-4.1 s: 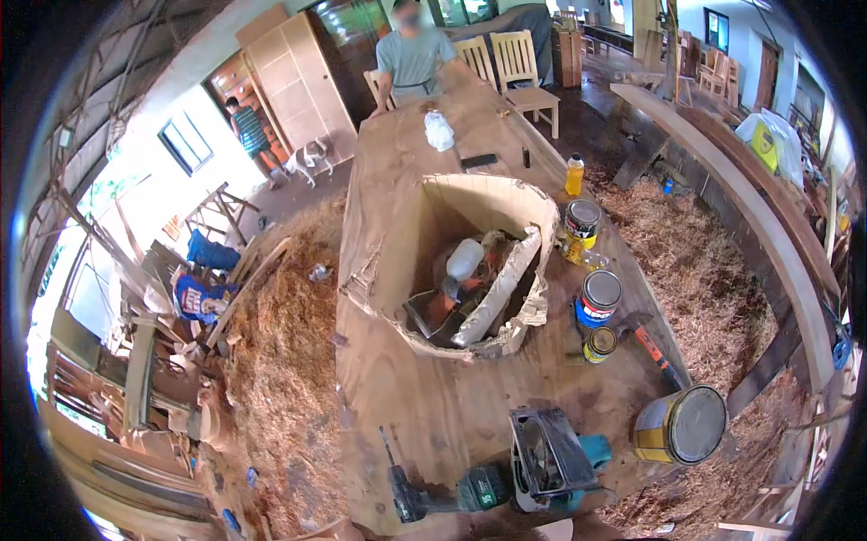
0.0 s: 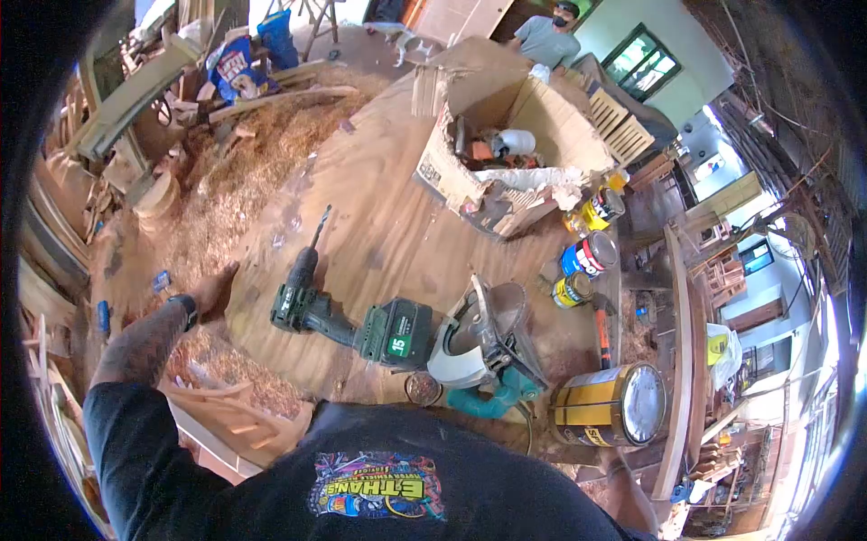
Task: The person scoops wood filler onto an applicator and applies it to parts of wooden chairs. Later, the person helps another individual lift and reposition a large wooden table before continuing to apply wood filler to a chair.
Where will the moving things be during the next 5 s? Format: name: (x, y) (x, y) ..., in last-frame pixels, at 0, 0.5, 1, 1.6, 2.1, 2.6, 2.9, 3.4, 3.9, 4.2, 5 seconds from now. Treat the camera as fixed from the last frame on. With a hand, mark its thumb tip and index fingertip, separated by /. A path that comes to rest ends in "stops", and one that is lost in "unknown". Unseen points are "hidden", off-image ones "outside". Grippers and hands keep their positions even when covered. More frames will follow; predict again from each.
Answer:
large wooden table: (420, 250) (424, 225) (425, 237) (413, 241) (424, 261) (433, 236) (435, 224) stops
left hand: (235, 263)/(253, 279) (233, 281)/(255, 290) (226, 270)/(244, 275) (230, 272)/(249, 281) (231, 289)/(228, 302) (281, 331)/(250, 312) (386, 463)/(376, 466) (558, 477)/(546, 471) (558, 464)/(543, 453) (547, 479)/(535, 476) (556, 508)/(541, 509)

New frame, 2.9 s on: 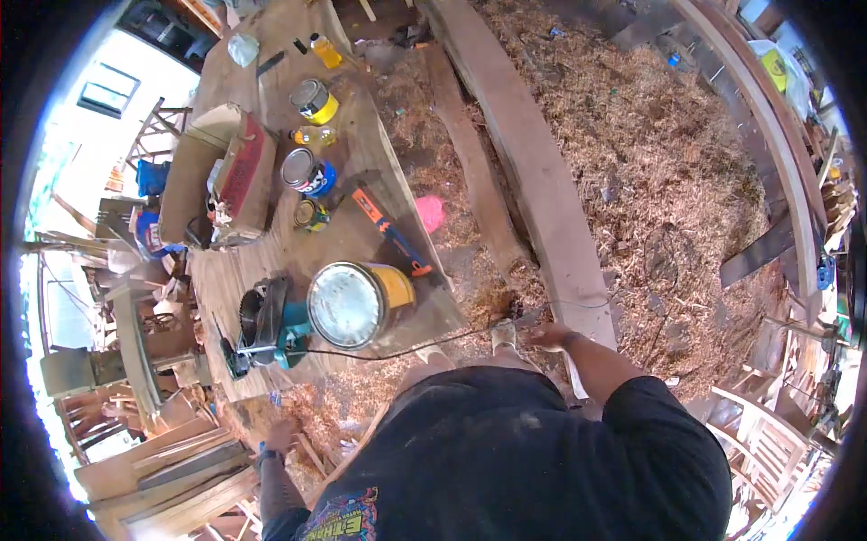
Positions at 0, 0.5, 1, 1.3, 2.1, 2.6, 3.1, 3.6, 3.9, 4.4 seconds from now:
slat-back wooden chair: (293, 427) (293, 427) (293, 427) (293, 427) (293, 427) (348, 525) (346, 503) (322, 498) (323, 516) (318, 495)
left hand: (289, 421)/(295, 422) (438, 393)/(430, 385) (434, 378)/(424, 367) (444, 391)/(444, 385) (428, 431)/(425, 429) (331, 526)/(326, 529) (289, 493)/(283, 495) (263, 481)/(264, 481) (251, 523)/(253, 515) (263, 528)/(261, 520)
right hand: (523, 341)/(534, 337) (542, 332)/(554, 328) (546, 362)/(557, 367) (572, 365)/(584, 364) (531, 309)/(530, 307) (497, 313)/(503, 309) (500, 299)/(504, 292) (475, 335)/(481, 330) (387, 402)/(394, 397) (288, 514)/(272, 491)

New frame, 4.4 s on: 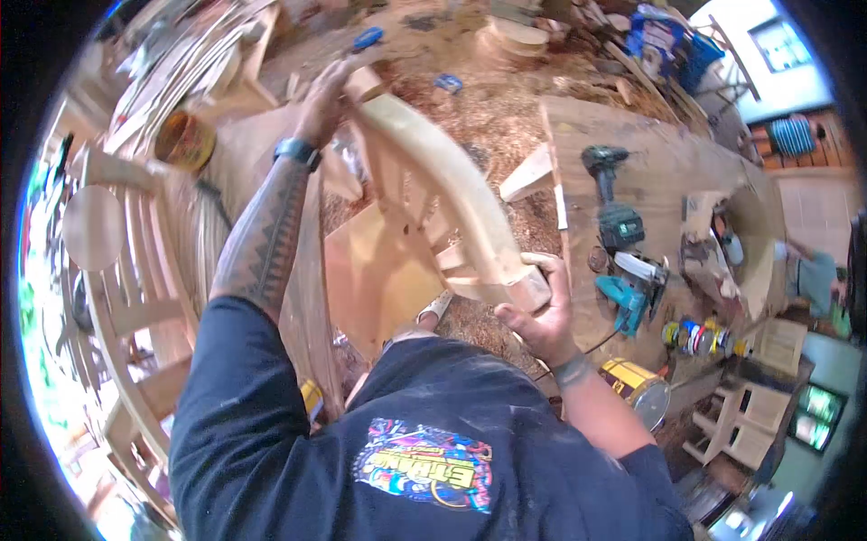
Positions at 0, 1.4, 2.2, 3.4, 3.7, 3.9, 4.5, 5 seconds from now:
slat-back wooden chair: (413, 230) (471, 132) (473, 99) (437, 50) (446, 37) stops
dark metal applicator scraper: (238, 537) (238, 537) (238, 537) (238, 537) (238, 537) (238, 537) (230, 533) (229, 521)
left hand: (343, 72)/(357, 69) (332, 53)/(337, 38) outside/(387, 5) (380, 18)/(381, 18) (359, 184)/(358, 191) (310, 263)/(309, 269) outside outside
right hand: (502, 311)/(527, 258) (643, 130)/(624, 125) (629, 32)/(623, 28) (493, 193)/(493, 197) (495, 167)/(502, 163) (454, 171)/(457, 162) (194, 437)/(190, 421) (168, 514)/(167, 501)

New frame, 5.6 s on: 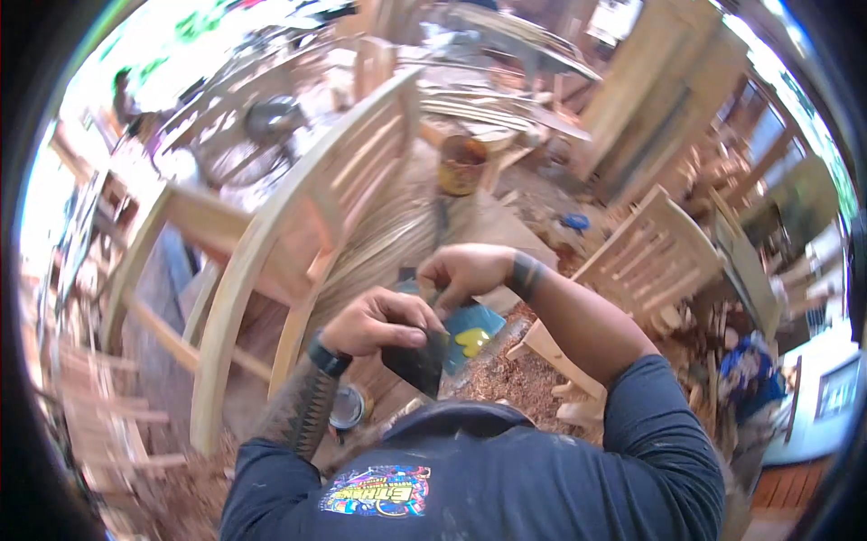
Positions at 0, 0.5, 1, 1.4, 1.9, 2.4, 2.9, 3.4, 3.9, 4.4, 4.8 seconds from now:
metal scraper with yellow filler blob: (469, 335) (682, 267) (681, 260) (659, 218) (661, 199) (676, 210) (658, 188) (641, 202) (645, 205) (645, 205) (664, 199)
dark metal applicator scraper: (416, 360) (633, 316) (672, 327) (674, 300) (687, 254) (688, 229) (686, 203) (670, 198) (678, 203) (672, 205) (688, 201)
left hand: (423, 343)/(423, 340) (661, 291)/(662, 294) (673, 259)/(671, 245) (655, 213)/(649, 196) (660, 194)/(664, 194) (679, 207)/(680, 210) (655, 185)/(655, 186) (639, 198)/(636, 199) (644, 201)/(643, 202) (641, 198)/(643, 201) (660, 190)/(665, 193)
right hand: (439, 320)/(441, 305) (631, 345)/(628, 338) (687, 323)/(684, 316) (691, 291)/(690, 290) (703, 237)/(695, 236) (703, 227)/(697, 214) (702, 205)/(697, 197) (687, 198)/(681, 193) (694, 199)/(688, 195) (684, 206)/(679, 201) (694, 195)/(690, 187)

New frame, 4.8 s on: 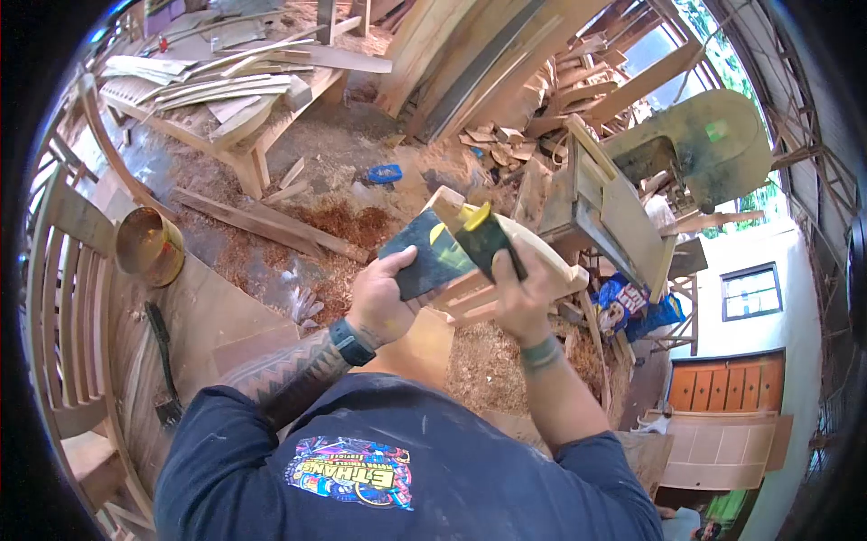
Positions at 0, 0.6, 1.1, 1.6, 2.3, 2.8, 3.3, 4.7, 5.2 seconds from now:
metal scraper with yellow filler blob: (424, 254) (391, 249) (368, 257) (373, 253) (394, 253) (463, 263) (492, 238) (450, 247) (468, 254)
dark metal applicator scraper: (488, 243) (482, 218) (476, 215) (477, 218) (474, 254) (517, 301) (527, 321) (586, 273) (586, 288)
left hand: (407, 246)/(427, 239) (366, 240)/(394, 232) (346, 249)/(369, 242) (351, 244)/(374, 243) (378, 246)/(398, 240) (459, 259)/(471, 257) (485, 238)/(492, 235) (440, 240)/(448, 234) (459, 249)/(466, 241)
right hand: (490, 256)/(485, 233) (505, 225)/(498, 215) (488, 218)/(477, 207) (494, 238)/(482, 227) (487, 257)/(478, 233) (514, 323)/(513, 297) (536, 334)/(533, 313) (595, 284)/(588, 270) (583, 310)/(589, 285)

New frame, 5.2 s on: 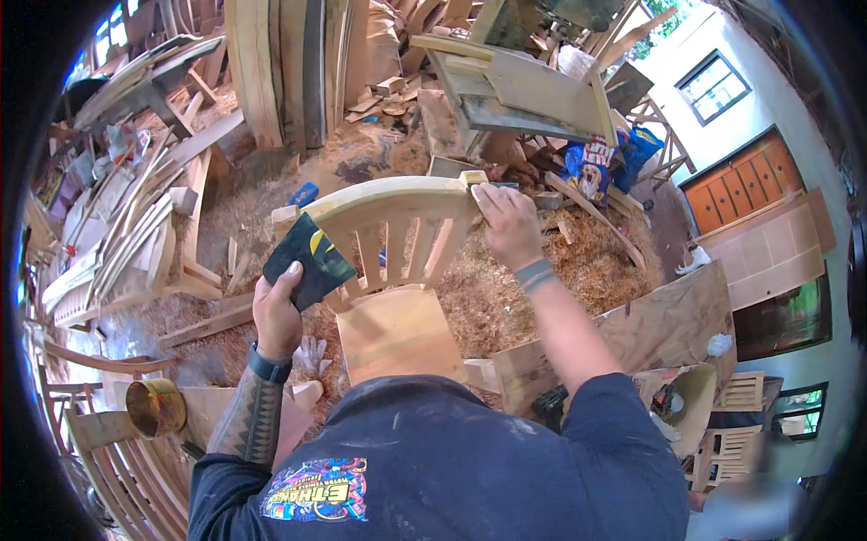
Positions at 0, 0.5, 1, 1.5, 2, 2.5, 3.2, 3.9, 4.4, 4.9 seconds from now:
metal scraper with yellow filler blob: (309, 261) (323, 261) (324, 270) (344, 268) (404, 250) (370, 254) (335, 284) (361, 287) (334, 286) (223, 228)
dark metal applicator scraper: (480, 193) (492, 192) (489, 195) (483, 187) (456, 246) (494, 200) (486, 198) (472, 196) (504, 180) (534, 178)
left hand: (294, 266)/(303, 251) (306, 265)/(314, 251) (306, 274)/(314, 259) (328, 270)/(338, 257) (393, 251)/(406, 235) (352, 257)/(364, 237) (320, 289)/(335, 272) (345, 289)/(358, 273) (314, 287)/(324, 271) (217, 236)/(233, 216)
right hand: (492, 217)/(479, 189) (500, 213)/(490, 189) (508, 202)/(490, 188) (501, 201)/(485, 192) (462, 270)/(453, 236) (496, 192)/(505, 182) (493, 191)/(498, 178) (463, 221)/(474, 200) (513, 190)/(507, 175) (551, 185)/(527, 176)

